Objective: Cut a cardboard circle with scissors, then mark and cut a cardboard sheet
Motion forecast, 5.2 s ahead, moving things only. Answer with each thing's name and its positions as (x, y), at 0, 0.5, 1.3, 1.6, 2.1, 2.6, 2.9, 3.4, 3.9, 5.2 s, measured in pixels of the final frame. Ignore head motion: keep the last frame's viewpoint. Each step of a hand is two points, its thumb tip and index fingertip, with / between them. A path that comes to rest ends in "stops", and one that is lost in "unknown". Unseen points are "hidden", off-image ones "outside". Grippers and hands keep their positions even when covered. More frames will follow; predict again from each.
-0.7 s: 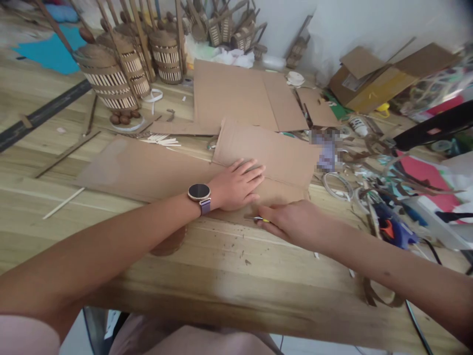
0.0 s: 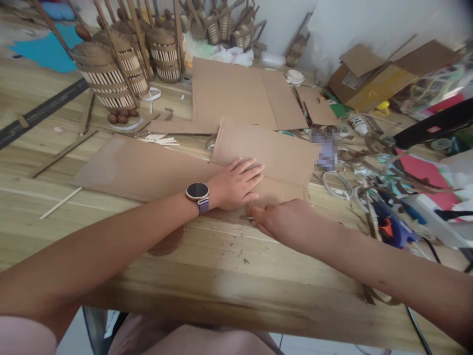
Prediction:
large creased cardboard sheet with flap: (216, 173) (215, 171) (231, 175) stops
black and yellow utility knife: (253, 220) (280, 226) (307, 225) (252, 222) (248, 220) (241, 217) (244, 218) (256, 221) (279, 224) (234, 216)
left hand: (257, 196)/(261, 177) (256, 197)/(260, 177) (238, 200)/(247, 184) stops
right hand: (261, 218)/(259, 218) (291, 224)/(284, 225) (297, 225)/(290, 222) (251, 222)/(255, 223) (249, 220)/(252, 221) (258, 216)/(250, 219) (254, 217)/(252, 220) (264, 220)/(264, 222) (284, 223)/(285, 226) (245, 217)/(240, 214)

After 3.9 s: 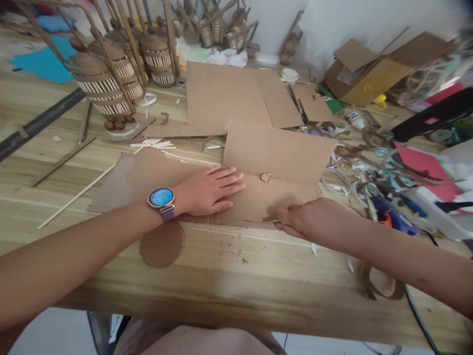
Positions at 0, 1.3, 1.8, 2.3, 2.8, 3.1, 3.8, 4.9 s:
black and yellow utility knife: (278, 223) (233, 217) (234, 219) (266, 220) (300, 223) (280, 221) (273, 223) (330, 229)
left hand: (232, 205)/(245, 187) (234, 202)/(244, 186) (234, 204)/(244, 187) (233, 204)/(244, 187) (246, 206)/(256, 190) (231, 203)/(240, 185) (225, 209)/(236, 192) (224, 209)/(236, 192)
right hand: (282, 222)/(284, 224) (243, 217)/(239, 214) (257, 214)/(243, 219) unknown

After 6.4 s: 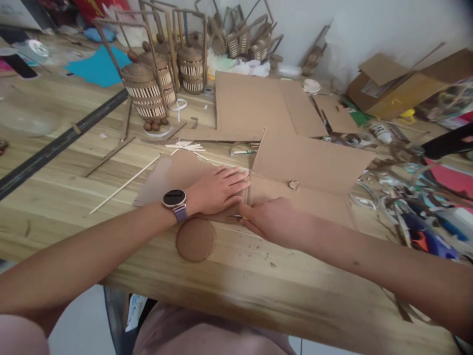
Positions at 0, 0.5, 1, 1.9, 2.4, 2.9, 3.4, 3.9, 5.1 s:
black and yellow utility knife: (241, 217) (236, 217) (238, 218) (237, 217) (236, 218) (243, 220) (260, 225) (276, 228) (300, 229)
left hand: (242, 199)/(248, 184) (242, 199)/(249, 184) (242, 199)/(249, 184) (242, 199)/(249, 184) (241, 199)/(248, 184) (241, 200)/(249, 184) (242, 200)/(249, 185) (242, 200)/(249, 184) (252, 200)/(257, 186)
right hand: (246, 218)/(247, 216) (249, 220)/(245, 220) (250, 221)/(244, 218) (252, 220)/(243, 218) (260, 223)/(244, 221) (266, 219)/(251, 221) (281, 225)/(270, 228) (291, 226)/(282, 230) (301, 230)/(304, 233)

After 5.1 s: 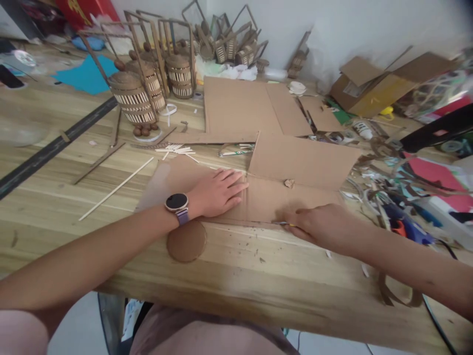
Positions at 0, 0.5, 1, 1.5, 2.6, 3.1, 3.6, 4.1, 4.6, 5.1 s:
large creased cardboard sheet with flap: (251, 182) (264, 187) (263, 187) (262, 187) (262, 188) (262, 187) (264, 186) (279, 188) stops
black and yellow utility knife: (288, 225) (284, 218) (218, 214) (216, 214) hidden (235, 220) (261, 222) (257, 216) (229, 219) (220, 216)
left hand: (241, 199)/(246, 185) (244, 191)/(250, 178) (220, 190)/(225, 175) (220, 190)/(226, 175) (219, 190)/(225, 175) (219, 190)/(225, 175) (221, 190)/(227, 176) (235, 191)/(240, 180) (223, 180)/(234, 181) (233, 188)/(238, 178)
right hand: (289, 225)/(292, 229) (285, 220)/(286, 225) (223, 216)/(226, 216) (219, 215)/(224, 217) unknown

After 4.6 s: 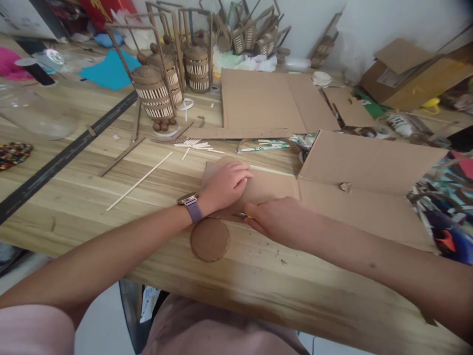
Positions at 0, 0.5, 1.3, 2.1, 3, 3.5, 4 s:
black and yellow utility knife: (248, 217) (239, 213) (279, 223) (230, 211) hidden hidden (255, 221)
left hand: (242, 177)/(253, 178) (252, 185)/(256, 175) (252, 187)/(255, 175) (238, 189)/(244, 175) stops
right hand: (250, 217)/(253, 220) (267, 217)/(257, 224) (292, 224)/(285, 226) (236, 216)/(239, 214) unknown

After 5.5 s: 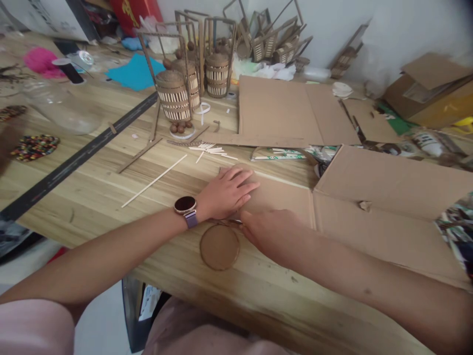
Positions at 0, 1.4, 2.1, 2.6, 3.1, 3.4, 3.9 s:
black and yellow utility knife: (239, 222) (258, 228) (303, 240) (244, 216) (239, 221) stops
left hand: (250, 196)/(257, 185) (250, 196)/(257, 185) (221, 226)/(218, 226) (220, 219)/(221, 226) (219, 220)/(220, 227) (219, 220)/(221, 227) (220, 229)/(220, 234)
right hand: (246, 227)/(249, 227) (282, 233)/(269, 232) (269, 212)/(278, 227) (240, 220)/(248, 223) stops

